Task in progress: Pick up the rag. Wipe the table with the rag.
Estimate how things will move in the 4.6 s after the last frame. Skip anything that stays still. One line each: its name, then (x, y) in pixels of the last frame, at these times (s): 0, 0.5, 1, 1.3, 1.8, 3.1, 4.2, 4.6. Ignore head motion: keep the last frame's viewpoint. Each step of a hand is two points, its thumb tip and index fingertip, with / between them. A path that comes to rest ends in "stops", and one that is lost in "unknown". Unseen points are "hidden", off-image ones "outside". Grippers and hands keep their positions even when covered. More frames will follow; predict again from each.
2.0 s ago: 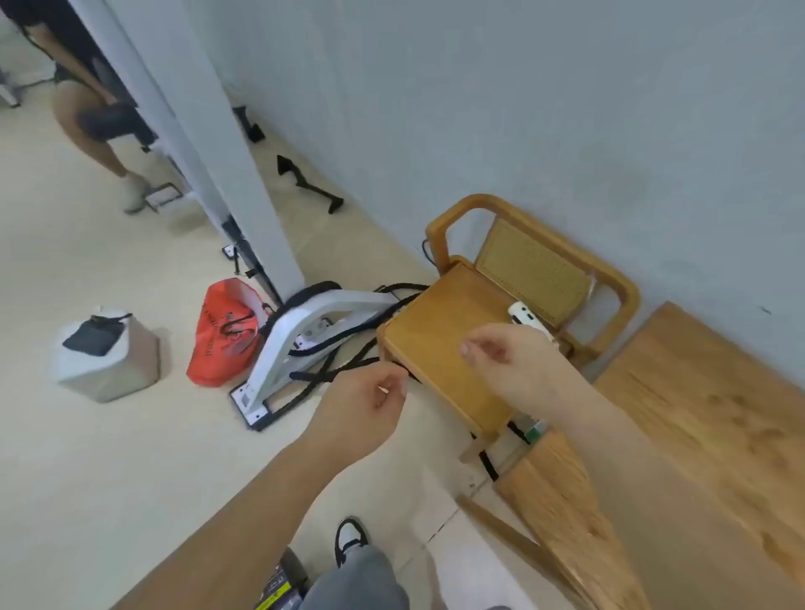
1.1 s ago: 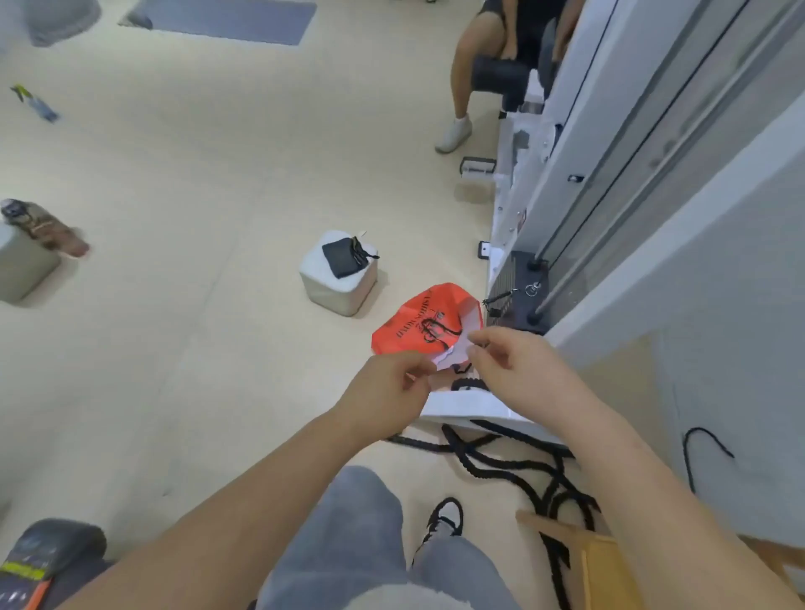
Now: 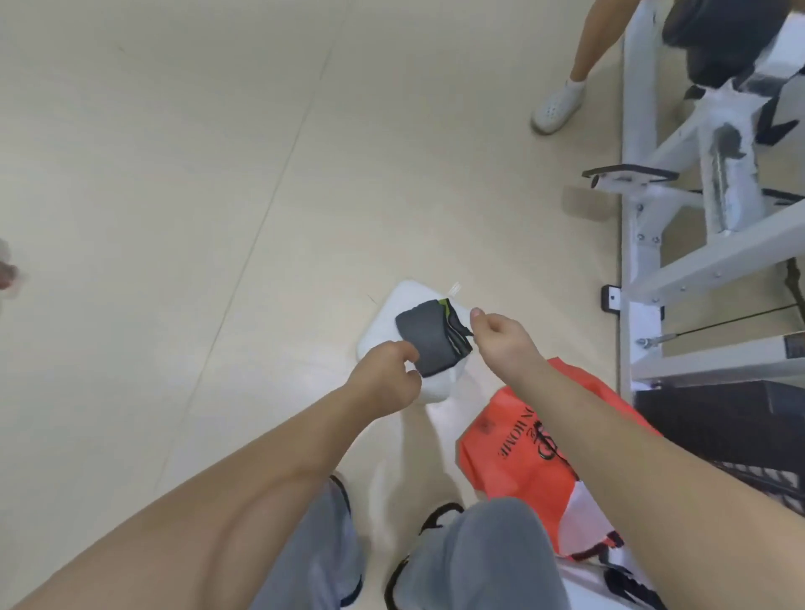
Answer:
gray and green rag: (433, 336) (431, 334) (521, 356) outside hidden hidden hidden hidden
left hand: (412, 370)/(416, 357) (427, 339)/(418, 340) (539, 363)/(530, 355) outside unknown
right hand: (475, 316)/(483, 350) (458, 326)/(451, 337) (541, 322)/(517, 335) outside unknown

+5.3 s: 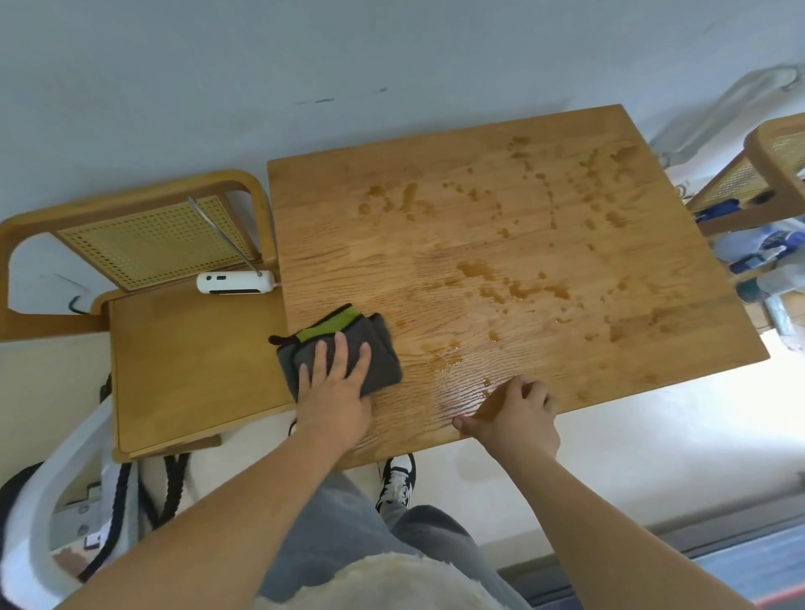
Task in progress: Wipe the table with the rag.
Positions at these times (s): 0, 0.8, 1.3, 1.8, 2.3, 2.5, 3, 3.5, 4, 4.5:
gray and green rag: (340, 356) (408, 344) (449, 338) (468, 350) (400, 381) (379, 362) (328, 349) (325, 330) (334, 308) (325, 264)
left hand: (366, 389)/(365, 339) (402, 378)/(431, 338) (462, 376)/(480, 331) (474, 389)/(497, 346) (414, 424)/(428, 373) (379, 396)/(398, 354) (350, 385)/(353, 338) (348, 365)/(348, 319) (345, 344)/(358, 300) (340, 294)/(352, 254)
right hand: (453, 416)/(524, 374) (476, 417)/(532, 369) (501, 421)/(532, 379) (506, 417)/(531, 378) (503, 417)/(537, 373) (505, 417)/(536, 367) (447, 419)/(489, 336) (447, 417)/(486, 339) (420, 362)/(446, 305) (402, 281)/(434, 225)

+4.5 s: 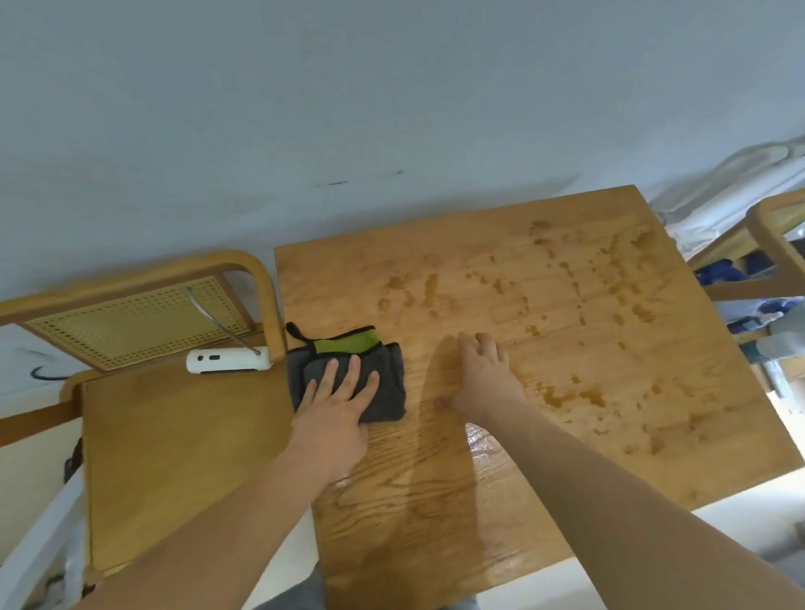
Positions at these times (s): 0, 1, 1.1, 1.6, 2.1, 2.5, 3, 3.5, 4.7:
gray and green rag: (347, 377) (368, 326) (367, 318) (376, 281) (390, 262) (403, 259) (328, 249) (326, 305) (429, 313)
left hand: (365, 413)/(376, 365) (375, 357)/(392, 314) (360, 347)/(387, 312) (365, 306)/(395, 277) (386, 288)/(411, 259) (395, 284)/(422, 255) (343, 281)/(350, 244) (327, 340)/(342, 296) (440, 345)/(450, 305)
right hand: (434, 398)/(466, 332) (421, 364)/(476, 313) (420, 362)/(475, 311) (423, 360)/(477, 307) (424, 360)/(479, 302) (422, 359)/(477, 301) (420, 361)/(477, 304) (422, 362)/(478, 304) (532, 362)/(526, 363)

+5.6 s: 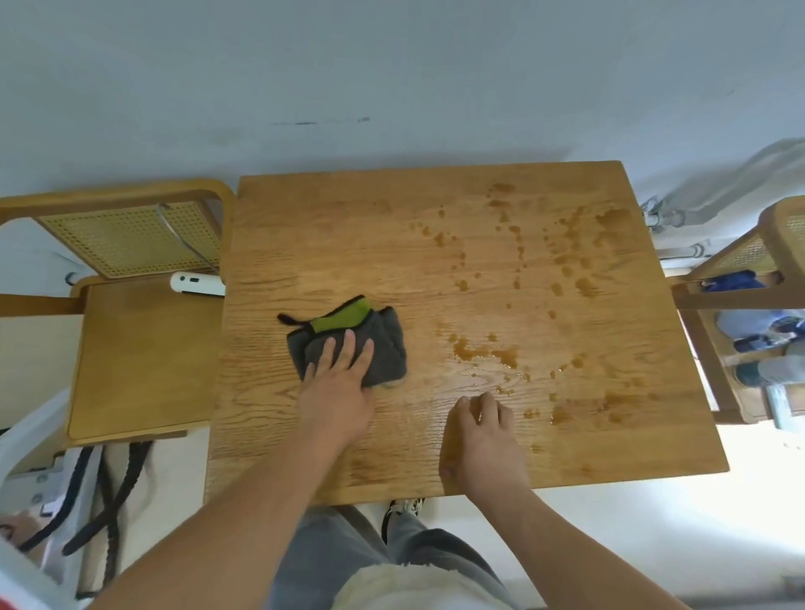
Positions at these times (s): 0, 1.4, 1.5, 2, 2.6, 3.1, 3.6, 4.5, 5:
gray and green rag: (348, 346) (393, 372) (411, 373) (435, 383) (477, 369) (485, 416) (552, 436) (497, 430) (538, 428)
left hand: (367, 382)/(369, 336) (335, 414)/(346, 378) (346, 415)/(357, 378) (372, 415)/(380, 372) (421, 435)/(413, 397) (455, 459)/(450, 417) (477, 472)/(471, 429) (469, 465)/(468, 416) (517, 439)/(513, 394)
right hand: (445, 463)/(464, 393) (400, 406)/(388, 368) (444, 406)/(419, 366) (415, 431)/(424, 398) (468, 414)/(465, 371) (490, 483)/(471, 424) (534, 498)/(534, 444) (511, 483)/(489, 430) (555, 511)/(532, 451)

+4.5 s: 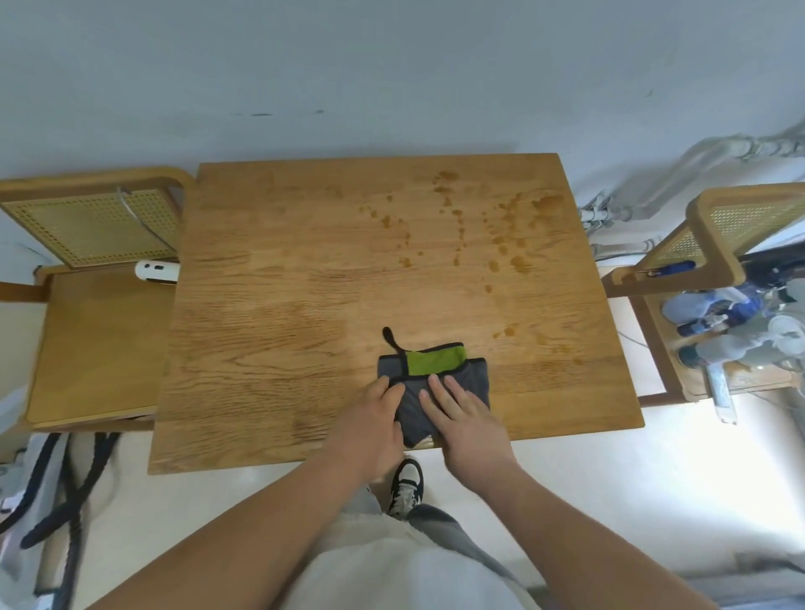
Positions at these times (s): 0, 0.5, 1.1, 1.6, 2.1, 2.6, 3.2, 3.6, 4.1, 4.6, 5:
gray and green rag: (433, 391) (472, 390) (527, 359) (508, 333) (542, 328) (521, 305) (550, 294) (505, 282) (515, 283) (493, 283) (485, 301)
left hand: (398, 416)/(401, 375) (443, 392)/(443, 354) (513, 381)/(498, 344) (483, 368)/(466, 333) (579, 372)/(568, 318) (520, 328)/(526, 295) (559, 323)/(572, 290) (518, 310)/(522, 279) (510, 309)/(532, 284) (486, 312)/(504, 283) (481, 337)/(499, 304)
right hand: (444, 439)/(425, 391) (483, 464)/(466, 412) (542, 408)/(521, 368) (515, 367)/(498, 326) (571, 366)/(548, 322) (597, 314)/(605, 317) (596, 315)/(596, 316) (577, 266)/(586, 270) (564, 265)/(597, 241) (562, 269)/(594, 236) (564, 269)/(589, 233)

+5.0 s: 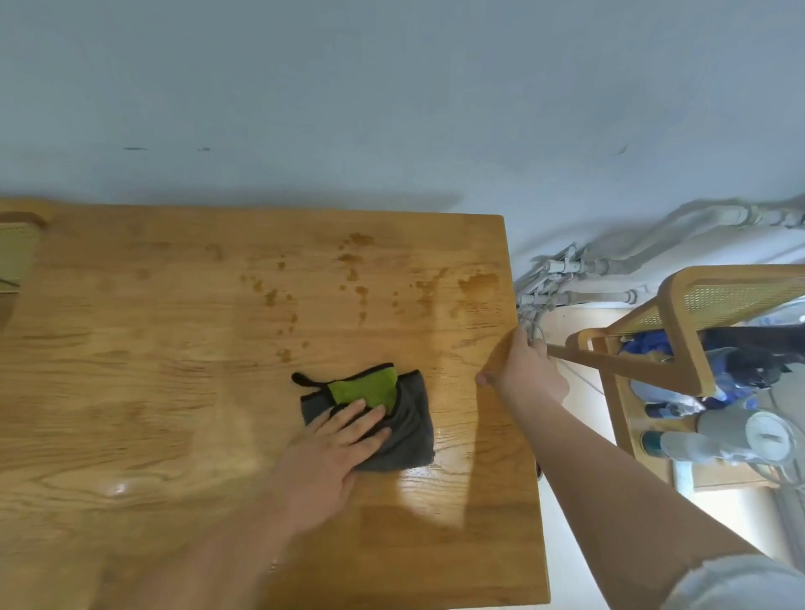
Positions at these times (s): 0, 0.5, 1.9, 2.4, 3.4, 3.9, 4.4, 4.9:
gray and green rag: (371, 419) (296, 400) (229, 251) (252, 235) (288, 293) (345, 328) (351, 286) (344, 220)
left hand: (357, 469)/(386, 426) (270, 424)/(310, 400) (231, 281)/(252, 257) (261, 273)/(275, 244) (299, 328)/(302, 301) (345, 375)/(361, 339) (341, 312)/(361, 290) (347, 250)/(365, 228)
right hand: (481, 378)/(521, 332) (365, 391)/(402, 343) (304, 358)/(309, 285) (312, 346)/(308, 287) (315, 359)/(330, 302) (375, 382)/(397, 325) (382, 381)/(399, 338) (385, 376)/(399, 330)

